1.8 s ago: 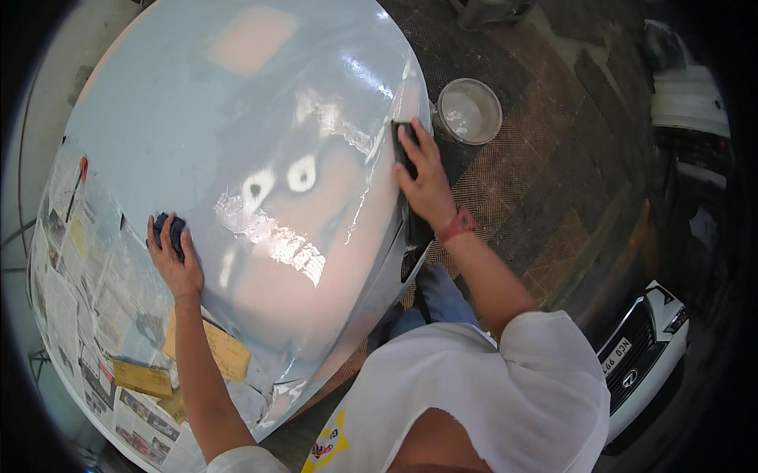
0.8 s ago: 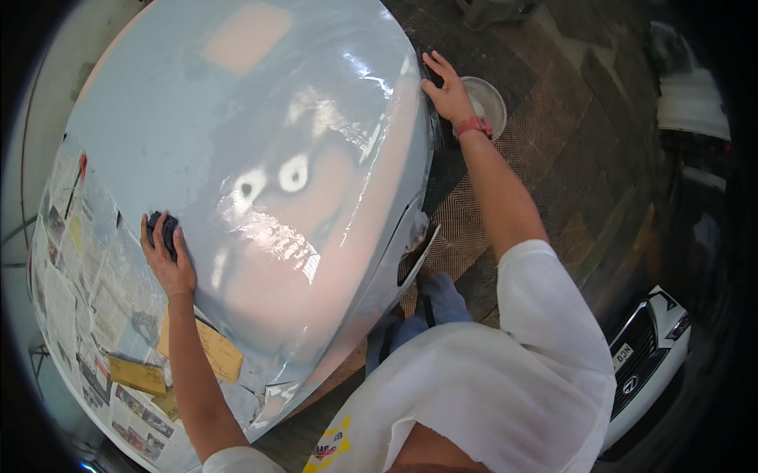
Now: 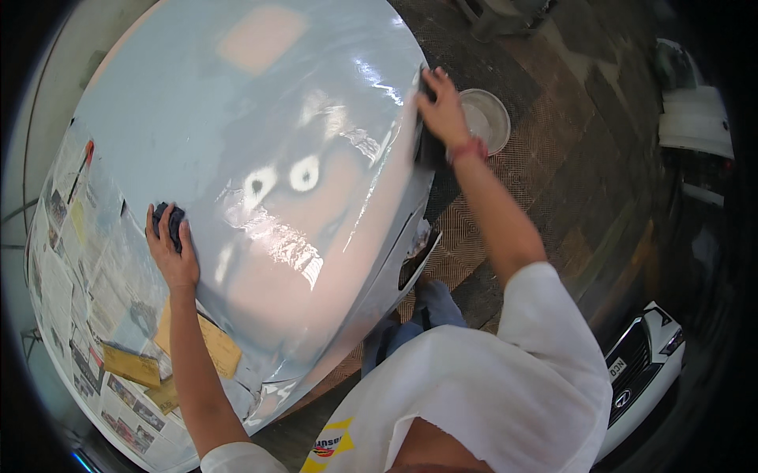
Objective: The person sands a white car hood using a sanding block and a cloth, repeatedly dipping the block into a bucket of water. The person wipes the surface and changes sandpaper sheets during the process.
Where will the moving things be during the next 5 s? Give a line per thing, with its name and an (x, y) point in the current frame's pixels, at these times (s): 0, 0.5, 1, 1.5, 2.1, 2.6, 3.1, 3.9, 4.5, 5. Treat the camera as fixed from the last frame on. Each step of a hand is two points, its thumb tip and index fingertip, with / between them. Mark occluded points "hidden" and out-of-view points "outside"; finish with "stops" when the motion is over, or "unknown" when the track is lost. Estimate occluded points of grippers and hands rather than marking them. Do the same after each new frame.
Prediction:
long black sanding block: (429, 122) (425, 100) (405, 86) (408, 115) (415, 82) (417, 90) (407, 157) (303, 333) (359, 224) (367, 210)
dark blue cloth: (169, 225) (169, 228) (170, 223) (168, 232) (169, 225) (170, 220) (172, 212) (282, 287) (234, 286) (234, 289)
left hand: (181, 222)/(170, 205) (182, 224)/(170, 206) (184, 220)/(172, 203) (182, 225)/(170, 208) (182, 221)/(171, 204) (185, 218)/(173, 200) (187, 211)/(174, 195) (294, 288)/(279, 278) (248, 283)/(237, 273) (251, 288)/(239, 277)
right hand: (417, 98)/(424, 70) (407, 74)/(422, 48) (403, 64)/(425, 45) (403, 90)/(424, 67) (408, 63)/(431, 46) (409, 69)/(431, 50) (390, 136)/(413, 104) (284, 304)/(283, 273) (341, 205)/(356, 164) (355, 189)/(372, 150)

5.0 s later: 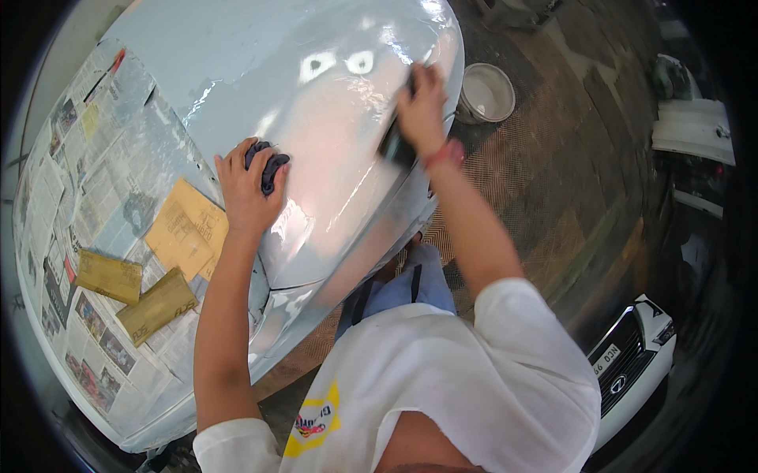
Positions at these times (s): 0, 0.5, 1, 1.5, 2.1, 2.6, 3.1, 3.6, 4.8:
long black sanding block: (407, 116) (422, 103) (437, 79) (367, 210) (355, 233) (355, 254) (361, 241) (348, 227) (345, 213)
dark blue cloth: (265, 164) (263, 171) (262, 174) (265, 166) (274, 152) (275, 155) (271, 149) (272, 151) (380, 187)
left hand: (284, 166)/(275, 151) (282, 172)/(273, 154) (277, 175)/(269, 158) (282, 169)/(271, 152) (283, 154)/(274, 138) (281, 158)/(273, 143) (283, 155)/(276, 139) (283, 154)/(274, 138) (349, 167)/(357, 133)
right hand: (401, 94)/(418, 66) (413, 80)/(427, 52) (428, 57)/(437, 32) (354, 192)/(354, 145) (346, 211)/(345, 170) (351, 232)/(353, 195) (358, 220)/(367, 182) (340, 200)/(344, 159) (418, 171)/(410, 139)

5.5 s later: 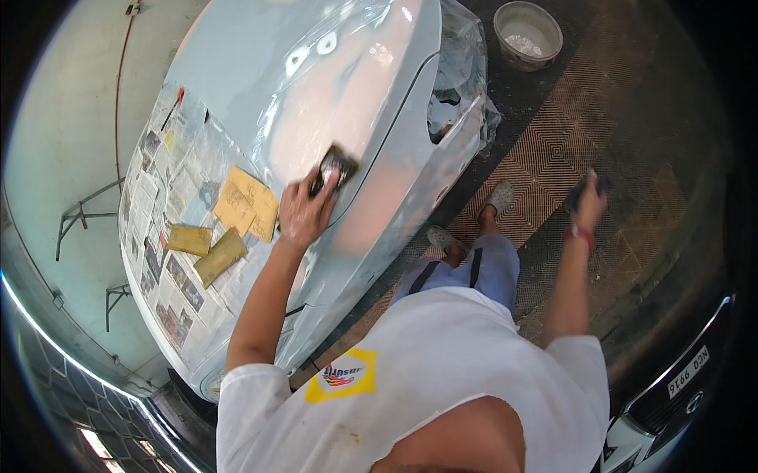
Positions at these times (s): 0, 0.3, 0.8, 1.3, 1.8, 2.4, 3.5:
long black sanding block: (317, 187) (354, 90) (356, 98) (357, 129) (322, 131) (330, 131) (382, 4)
dark blue cloth: (589, 193) (586, 242) (591, 237) (565, 292) (482, 167) (536, 136) (593, 206)
left hand: (336, 191)/(341, 164) (377, 98)/(377, 74) (379, 104)/(383, 80) (376, 139)/(386, 117) (344, 132)/(346, 108) (352, 133)/(351, 109) (401, 5)/outside
right hand: (589, 167)/(592, 177) (603, 227)/(599, 237) (613, 228)/(598, 225) (581, 279)/(576, 276) (485, 152)/(482, 148) (557, 129)/(539, 112) (600, 190)/(596, 194)

